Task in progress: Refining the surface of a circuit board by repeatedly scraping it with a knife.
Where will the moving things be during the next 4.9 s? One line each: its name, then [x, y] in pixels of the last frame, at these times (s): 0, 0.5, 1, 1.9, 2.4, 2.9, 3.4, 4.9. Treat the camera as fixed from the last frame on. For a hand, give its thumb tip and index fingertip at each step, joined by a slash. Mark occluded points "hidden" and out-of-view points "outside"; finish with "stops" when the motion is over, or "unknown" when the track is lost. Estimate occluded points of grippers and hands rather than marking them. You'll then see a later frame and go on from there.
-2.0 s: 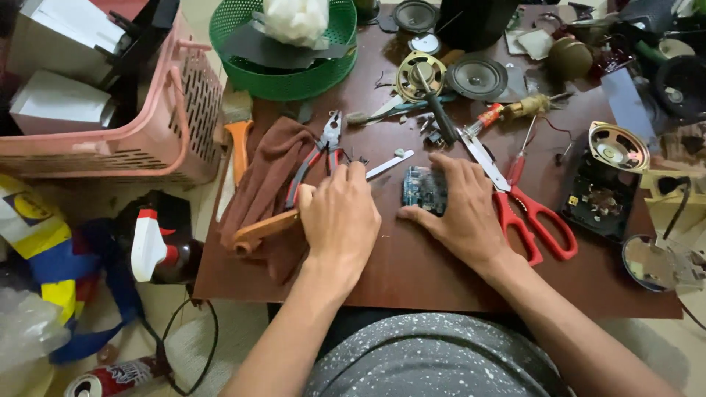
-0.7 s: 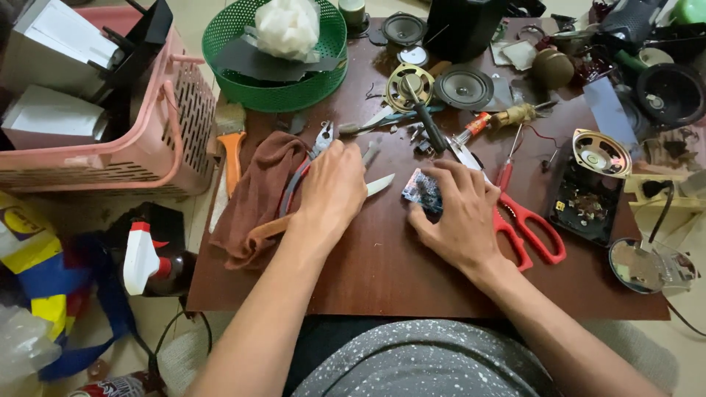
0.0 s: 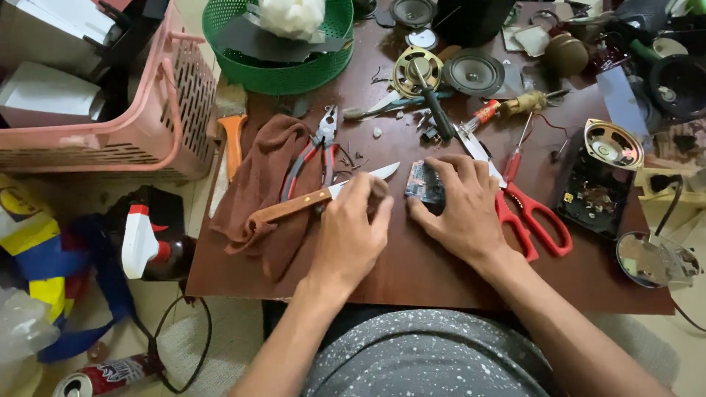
small blue circuit board: [425, 183] [413, 185] stops
flat metal tweezers: [375, 193] [379, 215] [379, 219] [390, 221] [396, 217] [398, 222] [401, 227] [367, 202]
left hand: [390, 199]/[385, 194] [403, 206]/[396, 208] [401, 207]/[394, 209] [404, 205]/[401, 210] [406, 200]/[403, 205] [407, 204]/[404, 211] [404, 206]/[405, 212] [404, 193]/[392, 198]
right hand: [410, 204]/[428, 161] [408, 208]/[414, 165] stops

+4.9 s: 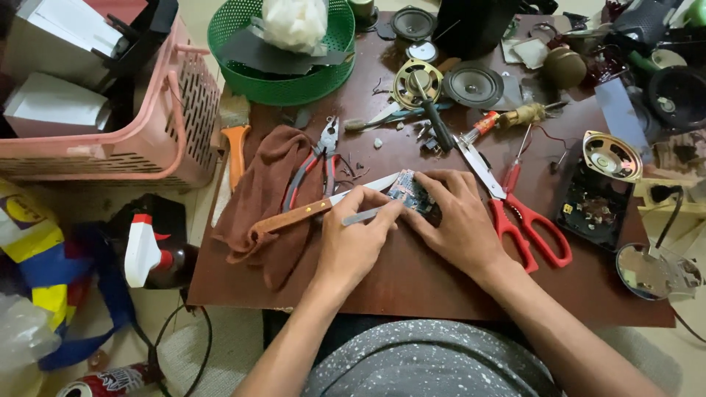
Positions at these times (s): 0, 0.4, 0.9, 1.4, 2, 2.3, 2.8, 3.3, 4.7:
flat metal tweezers: [367, 214] [387, 231] [393, 236] [391, 230] [390, 230] [391, 238] [387, 244] [379, 234] [381, 229]
left hand: [403, 204]/[392, 209] [403, 222]/[403, 222] [399, 219]/[400, 223] [399, 215]/[397, 217] [398, 216]/[396, 218] [401, 217]/[398, 224] [400, 219]/[398, 226] [399, 218]/[395, 221] [399, 216]/[393, 219]

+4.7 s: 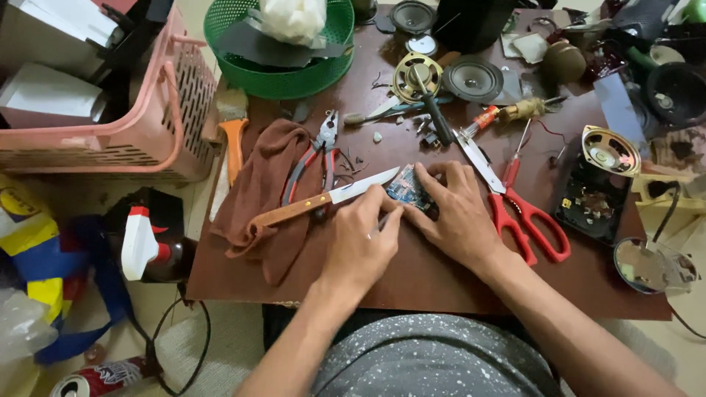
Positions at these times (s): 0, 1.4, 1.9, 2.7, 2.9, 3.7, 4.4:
wooden-handled knife: [325, 198] [325, 198] [325, 198] [313, 226] [311, 230] [322, 269] [362, 202]
flat metal tweezers: [381, 223] [369, 129] [372, 140] [381, 153] stops
left hand: [399, 210]/[392, 212] [388, 149]/[368, 155] [372, 149]/[354, 140] [388, 205]/[377, 206] [388, 212]/[374, 214] [394, 224]/[386, 227] [443, 196]/[432, 187]
right hand: [404, 208]/[417, 167] [399, 205]/[421, 167] [397, 209]/[418, 166] [408, 204]/[409, 169] [403, 202]/[406, 196] [403, 210]/[406, 205] [429, 196]/[427, 201]

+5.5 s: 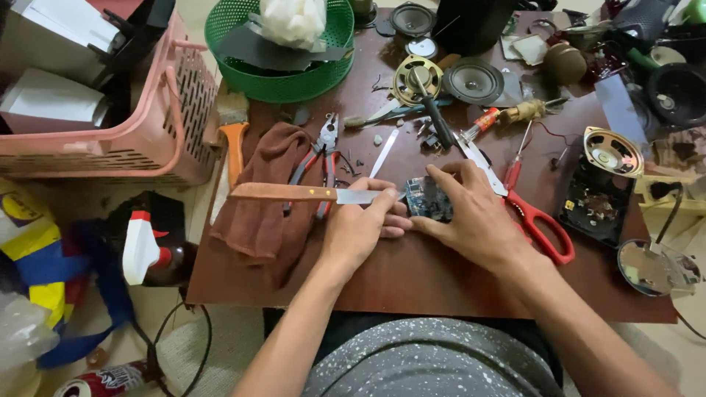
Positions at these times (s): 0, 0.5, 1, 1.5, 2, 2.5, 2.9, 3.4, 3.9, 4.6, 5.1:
wooden-handled knife: [325, 194] [330, 183] [331, 186] [338, 184] [333, 190] [343, 185] [344, 185] [352, 190] stops
right hand: [416, 224]/[430, 171] [401, 216]/[417, 174] [404, 215]/[416, 172] [404, 215]/[416, 173] [403, 211]/[415, 172] [402, 212]/[423, 181] stops

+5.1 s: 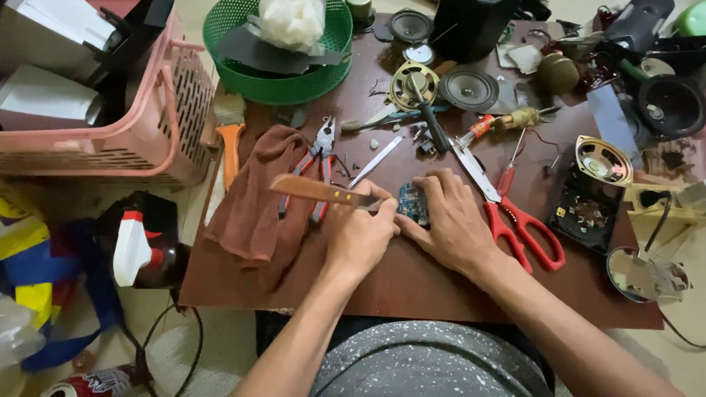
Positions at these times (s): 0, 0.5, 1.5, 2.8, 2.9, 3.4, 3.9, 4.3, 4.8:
wooden-handled knife: [345, 197] [343, 187] [343, 202] [329, 198] [333, 201] [338, 209] [343, 223] [343, 227] [354, 240]
left hand: [393, 204]/[392, 204] [395, 203]/[396, 202] [395, 203]/[398, 202] [390, 211]/[388, 205] [388, 209]/[387, 205] [391, 209]/[389, 208] [391, 211]/[391, 213] stops

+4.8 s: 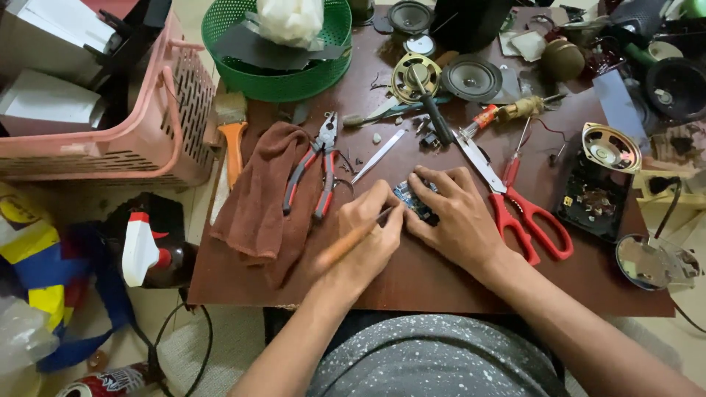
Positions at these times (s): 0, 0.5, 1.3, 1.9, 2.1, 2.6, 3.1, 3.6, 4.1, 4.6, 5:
wooden-handled knife: [360, 235] [337, 176] [339, 178] [340, 181] [336, 181] [341, 182] [335, 168] [335, 174] [332, 171] [336, 175] [341, 173]
left hand: [399, 206]/[397, 209] [396, 200]/[394, 196] [394, 197]/[394, 195] [392, 194]/[392, 195] [393, 196]/[392, 195] [394, 192]/[390, 194] [399, 197]/[395, 194] [401, 195]/[394, 193] [403, 196]/[396, 194] [395, 194]/[390, 194] [398, 194]/[394, 194]

